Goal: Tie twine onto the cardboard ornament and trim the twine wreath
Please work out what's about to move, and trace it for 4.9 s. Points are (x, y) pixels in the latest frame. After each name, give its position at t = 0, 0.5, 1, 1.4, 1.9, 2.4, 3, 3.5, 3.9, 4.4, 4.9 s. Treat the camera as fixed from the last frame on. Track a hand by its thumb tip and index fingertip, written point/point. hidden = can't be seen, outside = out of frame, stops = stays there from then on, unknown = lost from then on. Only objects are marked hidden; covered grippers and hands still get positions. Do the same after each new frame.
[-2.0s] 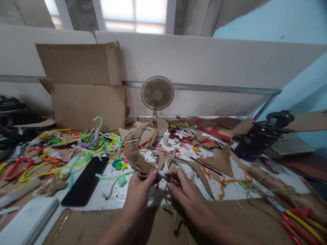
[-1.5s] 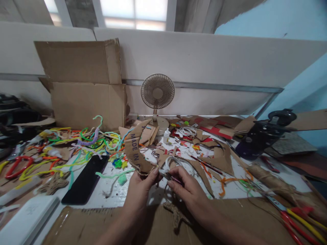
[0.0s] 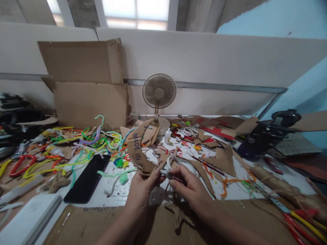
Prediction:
cardboard crescent printed MADE IN: (136, 152) (137, 152) (139, 152) (139, 152) (140, 151) (138, 150) (137, 147) (137, 148) (144, 151) (148, 151) (144, 152)
right hand: (170, 180)/(169, 180) (169, 179)/(169, 179) (169, 179)/(169, 181) (169, 179)/(169, 181) (168, 180)/(171, 181) (173, 174)/(172, 174) (168, 171)/(166, 171) (161, 171)/(167, 174) (167, 172)/(171, 174) (166, 173)/(171, 177) (168, 172)/(169, 176)

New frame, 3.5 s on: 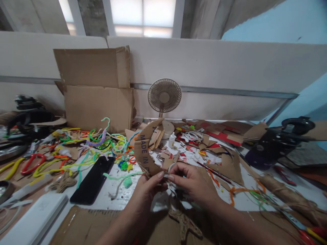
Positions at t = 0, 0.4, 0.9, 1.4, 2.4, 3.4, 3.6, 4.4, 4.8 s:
cardboard crescent printed MADE IN: (143, 151) (149, 155) (153, 154) (149, 156) (150, 159) stops
left hand: (165, 171)/(166, 171) (167, 171)/(164, 173) (170, 174)/(167, 174) (170, 173)/(166, 173) (172, 176)/(167, 174) (171, 177)/(169, 174) (172, 179)/(170, 175) stops
right hand: (166, 176)/(172, 179) (172, 177)/(176, 179) (171, 178)/(176, 182) (173, 177)/(174, 182) (175, 178)/(173, 183) stops

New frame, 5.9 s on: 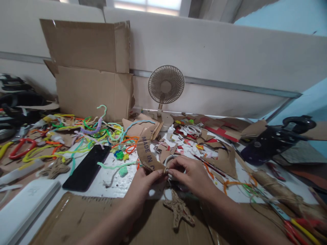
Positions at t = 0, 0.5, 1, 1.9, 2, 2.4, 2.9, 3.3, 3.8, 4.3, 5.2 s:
left hand: (168, 170)/(168, 165) (168, 171)/(168, 166) (167, 171)/(165, 166) (163, 168)/(162, 167) (163, 168)/(162, 167) (172, 173)/(169, 164) (173, 175)/(170, 166) (170, 173)/(169, 164) (168, 172)/(169, 160) stops

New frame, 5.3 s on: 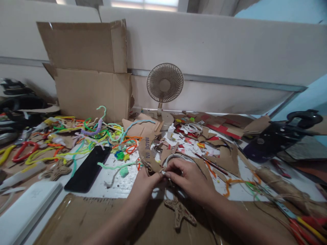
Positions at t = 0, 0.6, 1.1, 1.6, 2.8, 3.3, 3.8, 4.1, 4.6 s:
left hand: (168, 174)/(170, 162) (168, 173)/(170, 164) (171, 173)/(171, 166) (172, 172)/(172, 166) (171, 173)/(171, 167) (168, 174)/(170, 163) (169, 174)/(171, 165) (170, 173)/(171, 166) (173, 174)/(172, 169)

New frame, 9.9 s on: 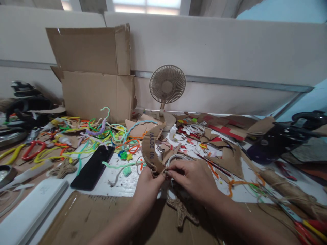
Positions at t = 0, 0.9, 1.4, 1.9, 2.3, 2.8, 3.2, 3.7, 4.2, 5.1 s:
cardboard crescent printed MADE IN: (150, 146) (151, 146) (149, 146) (145, 146) (147, 146) (147, 146) (143, 145) stops
left hand: (172, 171)/(172, 165) (169, 172)/(170, 167) (171, 171)/(171, 166) (170, 169)/(169, 159) (170, 169)/(169, 162) (170, 171)/(169, 165) (168, 168)/(168, 161) (164, 164)/(159, 160) (167, 165)/(163, 160) (158, 163)/(155, 163)
right hand: (171, 172)/(167, 176) (171, 171)/(169, 175) (171, 170)/(170, 176) (173, 169)/(170, 174) (170, 170)/(170, 174) (173, 169)/(171, 174) (176, 166)/(174, 170) (185, 158)/(179, 155) (171, 167)/(172, 170) (168, 192)/(166, 199)

